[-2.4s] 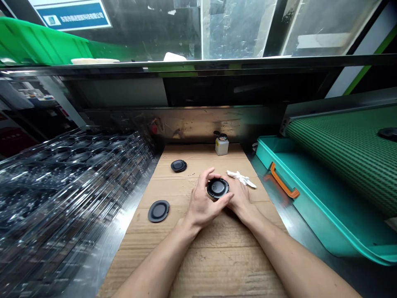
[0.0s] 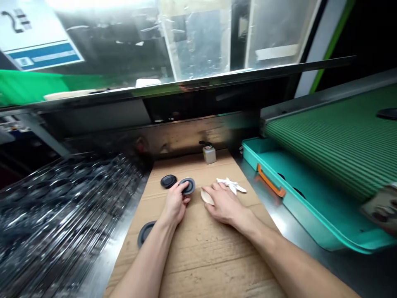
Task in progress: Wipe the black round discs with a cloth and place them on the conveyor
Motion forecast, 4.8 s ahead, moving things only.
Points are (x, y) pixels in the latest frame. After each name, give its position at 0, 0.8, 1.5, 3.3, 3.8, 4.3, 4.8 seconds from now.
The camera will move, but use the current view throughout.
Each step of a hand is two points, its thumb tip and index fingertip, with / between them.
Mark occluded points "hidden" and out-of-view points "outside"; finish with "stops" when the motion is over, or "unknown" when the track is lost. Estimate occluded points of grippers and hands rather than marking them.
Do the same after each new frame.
black round disc: (187, 186) (199, 190) (195, 192) (197, 193) (181, 190) (193, 189) (198, 193)
cream half-round wiping pad: (207, 197) (190, 196) (206, 181) (200, 197) (183, 217) (183, 217) (191, 189)
left hand: (189, 183)/(189, 182) (187, 186)/(195, 184) (185, 186)/(192, 184) (195, 189)/(196, 185) (184, 183)/(189, 182) (175, 185)/(184, 183) (185, 184)/(193, 179)
right hand: (205, 201)/(202, 189) (190, 199)/(187, 191) (203, 186)/(205, 173) (197, 188)/(196, 179) unknown

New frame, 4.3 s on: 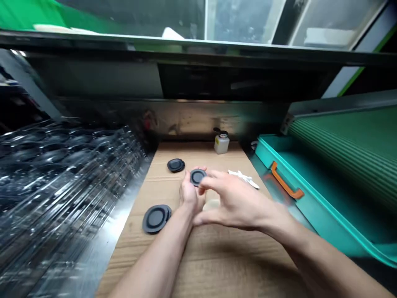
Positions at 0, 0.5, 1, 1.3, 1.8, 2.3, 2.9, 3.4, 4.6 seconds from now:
black round disc: (198, 176) (204, 180) (208, 180) (209, 183) (210, 182) (210, 180) (218, 181) (203, 178) (210, 177)
cream half-round wiping pad: (212, 204) (209, 175) (217, 168) (214, 173) (214, 171) (216, 170) (210, 187) (226, 175) (213, 191)
left hand: (185, 169)/(195, 168) (199, 169)/(207, 165) (204, 171)/(210, 168) (206, 171)/(213, 168) (208, 171)/(217, 169) (207, 172)/(215, 169) (208, 173)/(217, 170) (196, 171)/(205, 167) (206, 172)/(214, 172)
right hand: (202, 232)/(206, 203) (213, 173)/(215, 177) (215, 174)/(219, 176) (213, 176)/(216, 177) (214, 174)/(219, 162) (214, 176)/(218, 163) (215, 177)/(217, 162) (229, 172)/(228, 167) (215, 184)/(210, 183)

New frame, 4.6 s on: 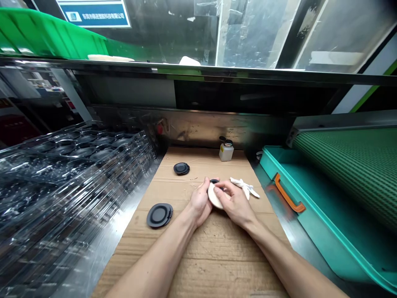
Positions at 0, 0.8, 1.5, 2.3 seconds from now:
black round disc: (214, 184) (216, 190) (183, 164) (184, 165)
cream half-round wiping pad: (215, 196) (217, 199) (222, 192) (223, 191)
left hand: (210, 178)/(218, 179) (213, 181)/(220, 184) (189, 165)/(182, 159) (189, 176)/(185, 156)
right hand: (217, 190)/(213, 189) (221, 190)/(217, 191) (226, 187)/(223, 186) (226, 186)/(223, 186)

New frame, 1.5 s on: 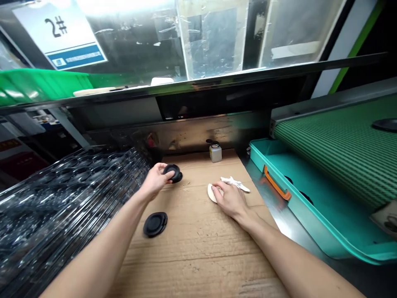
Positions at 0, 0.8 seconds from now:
left hand: (177, 172)/(171, 168) (181, 182)/(177, 164)

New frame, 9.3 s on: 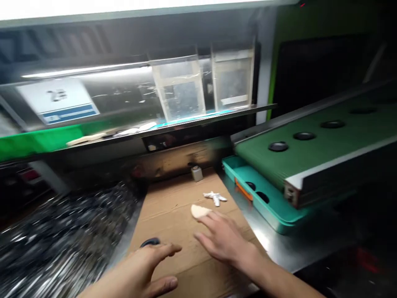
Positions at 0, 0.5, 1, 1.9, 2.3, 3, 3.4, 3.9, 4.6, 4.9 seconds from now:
black round disc: (279, 147) (260, 153) (241, 160) (176, 210) (179, 209) (184, 211) (183, 212) (178, 210) (185, 211) (186, 209)
cream half-round wiping pad: (200, 212) (196, 207) (195, 207) (192, 207) (193, 217) stops
small white cloth: (215, 197) (215, 197) (215, 197) (215, 197) (208, 195) (205, 174) (197, 167) (192, 170) (189, 206) (190, 204)
left hand: (167, 283)/(177, 249) (268, 141)/(260, 135) (244, 158)/(236, 160) (172, 204)/(180, 201) (175, 203)/(183, 201) (181, 202)/(189, 202) (178, 203)/(188, 203) (175, 204)/(182, 202) (183, 204)/(189, 201) (183, 204)/(188, 201)
right hand: (198, 242)/(198, 229) (194, 216)/(195, 210) unknown

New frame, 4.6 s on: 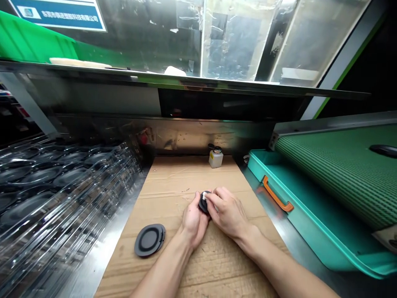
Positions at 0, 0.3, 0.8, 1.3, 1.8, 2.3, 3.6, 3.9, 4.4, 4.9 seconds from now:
small white cloth: (205, 196) (207, 194) (198, 204) (212, 196) (208, 208) (207, 204) (205, 206) (201, 191) (202, 194) (199, 199)
right hand: (211, 202)/(206, 200) (210, 201)/(206, 199) (208, 206)/(202, 202) (216, 201)/(213, 199) (208, 205)/(205, 205) (209, 206)/(206, 205) (212, 210)/(208, 210) (209, 198)/(204, 194) (209, 204)/(205, 201) (204, 208)/(201, 208)

